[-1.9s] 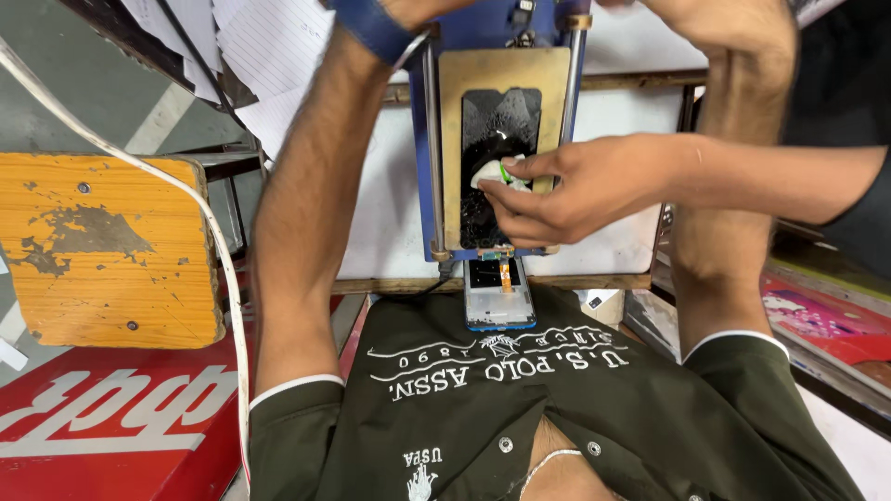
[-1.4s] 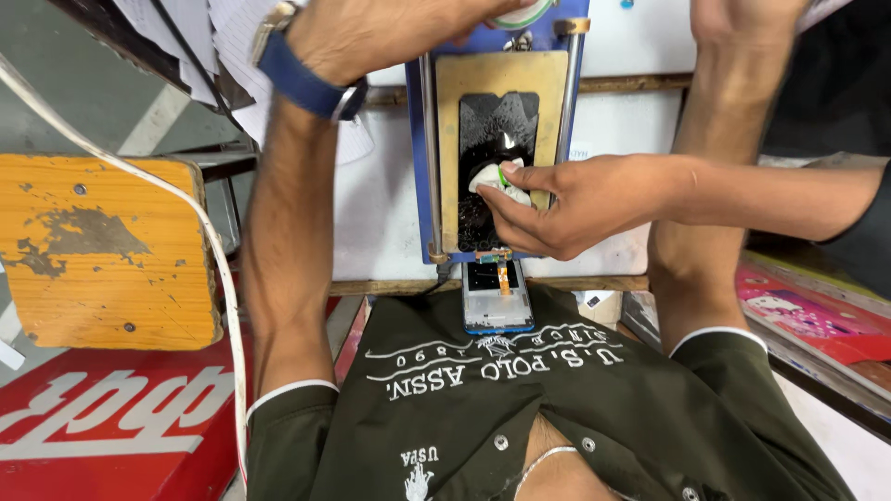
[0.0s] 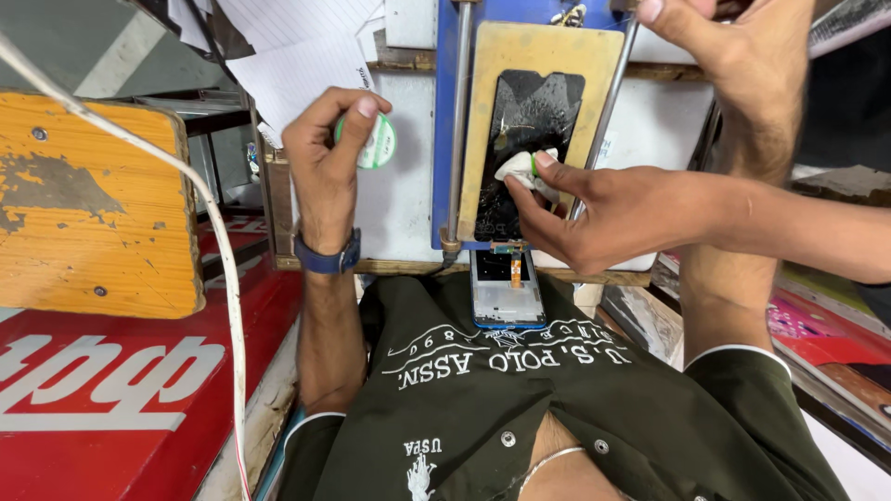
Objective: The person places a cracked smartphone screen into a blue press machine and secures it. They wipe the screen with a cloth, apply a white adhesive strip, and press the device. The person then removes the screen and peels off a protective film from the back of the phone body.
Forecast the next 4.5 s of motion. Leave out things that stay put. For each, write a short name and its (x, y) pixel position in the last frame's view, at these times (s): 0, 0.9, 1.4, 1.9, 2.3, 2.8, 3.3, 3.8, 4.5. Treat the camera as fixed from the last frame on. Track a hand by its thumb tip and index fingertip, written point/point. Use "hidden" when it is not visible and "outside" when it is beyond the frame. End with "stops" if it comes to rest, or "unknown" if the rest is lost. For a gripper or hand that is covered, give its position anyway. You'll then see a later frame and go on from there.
green and white wire spool: (368, 139) (390, 172) (419, 185) (408, 204) (391, 215) (385, 233) (389, 213) (368, 212) (404, 195)
left hand: (371, 107)/(387, 112) (397, 137)/(404, 138) (419, 154)/(423, 146) (410, 173)/(410, 173) (396, 183)/(399, 178) (395, 198)/(395, 196) (405, 193)/(405, 191) (381, 188)/(379, 185) (419, 171)/(420, 171)
right hand: (565, 185)/(543, 178) (559, 163)/(548, 164) (556, 155)/(543, 169) (555, 161)/(546, 170) (559, 162)/(547, 174) (560, 183)/(542, 184) (562, 170)/(548, 177) stops

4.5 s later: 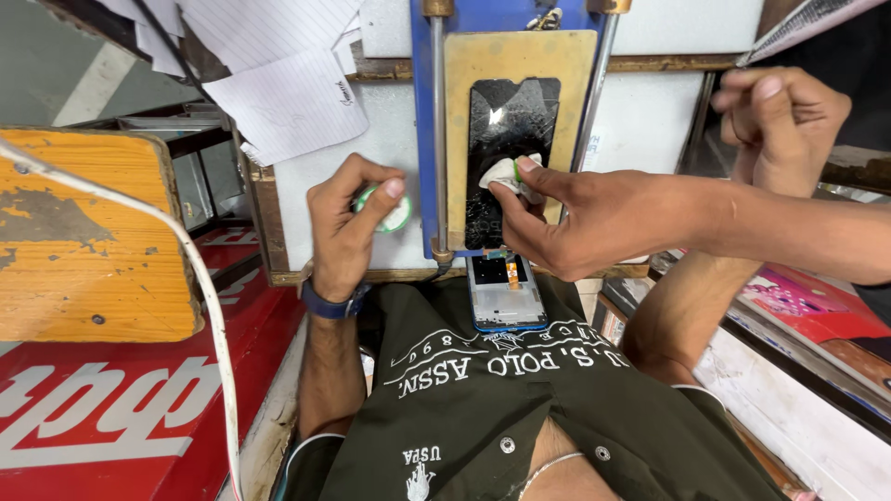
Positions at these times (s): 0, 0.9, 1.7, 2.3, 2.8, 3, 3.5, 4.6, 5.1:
green and white wire spool: (386, 207) (339, 248) (333, 238) (334, 237) (363, 235) (383, 222) (356, 271) (392, 223) (357, 279)
left hand: (399, 182)/(401, 182) (350, 222)/(351, 226) (342, 209)/(343, 213) (345, 210)/(345, 213) (377, 206)/(383, 192) (397, 204)/(401, 191) (371, 248)/(375, 239) (401, 212)/(405, 200) (370, 267)/(373, 264)
right hand: (544, 179)/(537, 181) (541, 161)/(536, 164) (541, 158)/(534, 171) (537, 160)/(533, 171) (541, 174)/(542, 177) (539, 175)/(538, 179) (544, 177)/(541, 180) (545, 181)/(538, 181) (536, 173)/(541, 169)

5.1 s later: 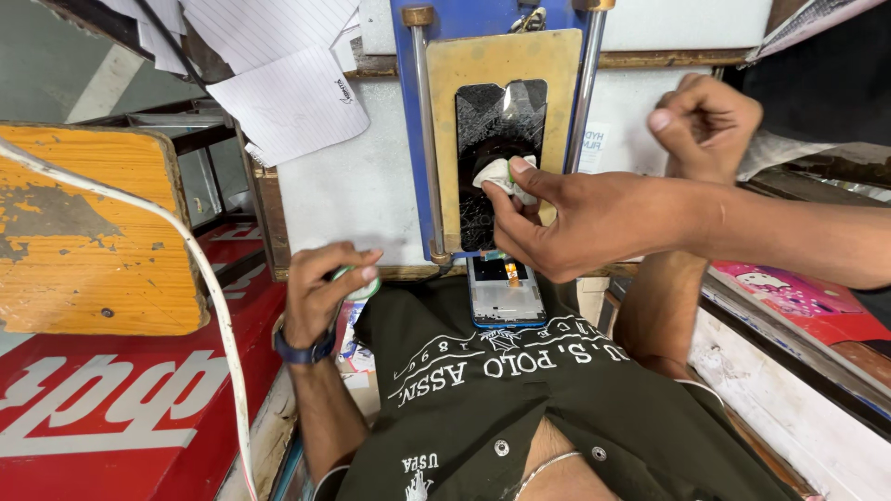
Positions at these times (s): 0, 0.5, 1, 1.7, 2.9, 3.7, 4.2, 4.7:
green and white wire spool: (356, 280) (334, 261) (336, 241) (331, 235) (325, 229) (324, 225) stops
left hand: (369, 268)/(373, 265) (350, 244)/(354, 234) (355, 231)/(359, 225) (349, 221)/(353, 213) (344, 213)/(346, 205) (342, 210)/(343, 200) stops
right hand: (532, 177)/(537, 174) (538, 198)/(528, 183) (538, 168)/(546, 172) (543, 153)/(549, 162) (539, 147)/(540, 163) (542, 157)/(546, 161) (541, 174)/(551, 169) (539, 166)/(534, 162)

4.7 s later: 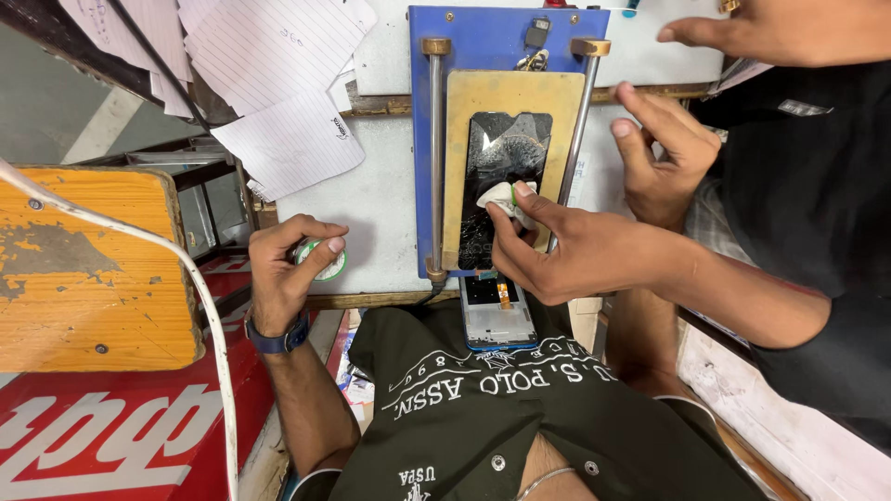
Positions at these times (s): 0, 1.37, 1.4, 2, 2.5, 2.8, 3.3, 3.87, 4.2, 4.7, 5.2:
green and white wire spool: (320, 257) (315, 253) (315, 253) (367, 226) (306, 279) (306, 271) (380, 232) (303, 292) (328, 266) (347, 259) (324, 252)
left hand: (339, 241)/(339, 231) (333, 233)/(332, 223) (334, 232)/(332, 223) (390, 208)/(389, 205) (321, 254)/(326, 253) (314, 245)/(321, 246) (396, 212)/(397, 215) (306, 267)/(311, 268) (338, 236)/(345, 238) (353, 237)/(358, 242) (330, 228)/(341, 228)
right hand: (530, 201)/(524, 198) (528, 211)/(539, 209) (530, 209)/(544, 210) (536, 203)/(535, 197) (530, 206)/(532, 205) (527, 211)/(533, 212) (532, 210)/(530, 206) (526, 211)/(534, 209) (519, 216)/(522, 209) (527, 215)/(522, 205) (521, 213)/(507, 207)

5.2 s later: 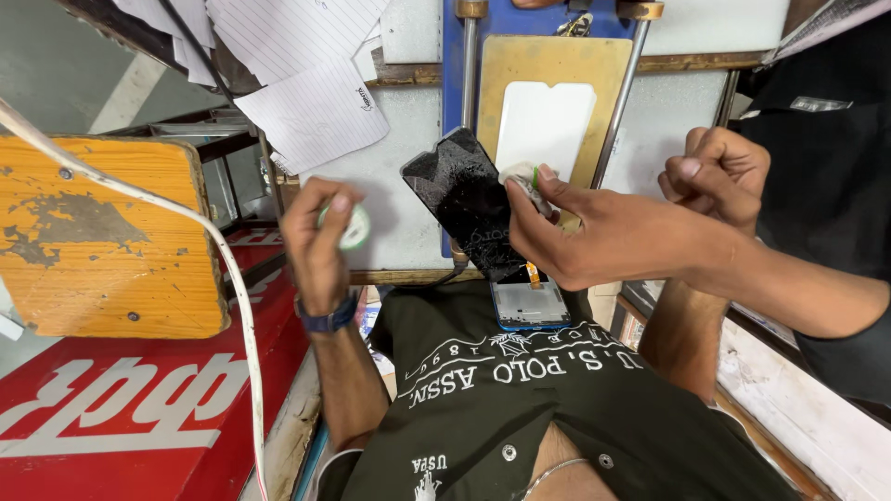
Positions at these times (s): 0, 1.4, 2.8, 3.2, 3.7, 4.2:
green and white wire spool: (345, 225) (457, 190) (454, 183) (458, 179) (457, 179) (459, 171)
cracked black smartphone screen: (471, 206) (524, 183) (520, 181) (528, 176) stops
left hand: (351, 201)/(362, 202) (488, 152)/(477, 158) (482, 157)/(470, 159) (489, 167)/(478, 158) (491, 167)/(482, 158) (494, 159)/(484, 154)
right hand: (551, 189)/(536, 182) (682, 179)/(682, 196) (677, 151)/(689, 136) (576, 114)/(608, 74) (575, 104)/(601, 76) (564, 108)/(606, 69)

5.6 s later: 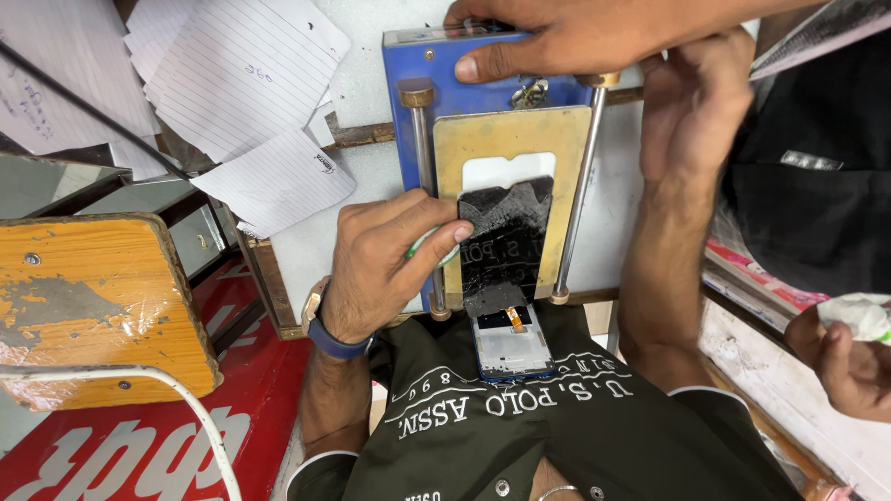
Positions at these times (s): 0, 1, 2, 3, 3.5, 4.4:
green and white wire spool: (433, 245) (426, 249) (425, 248) (430, 251) (429, 247) (383, 261)
cracked black smartphone screen: (503, 241) (497, 246) (504, 244) (506, 246) (508, 246) (508, 264)
left hand: (471, 231)/(458, 219) (468, 230)/(452, 220) (474, 233)/(459, 218) (476, 232)/(461, 218) (476, 233)/(460, 217) (401, 243)/(395, 218)
right hand: (708, 52)/(699, 27) (435, 78)/(434, 38) (574, 52)/(580, 30) (586, 203)/(598, 191) (675, 175)/(686, 164) (551, 231)/(567, 211)

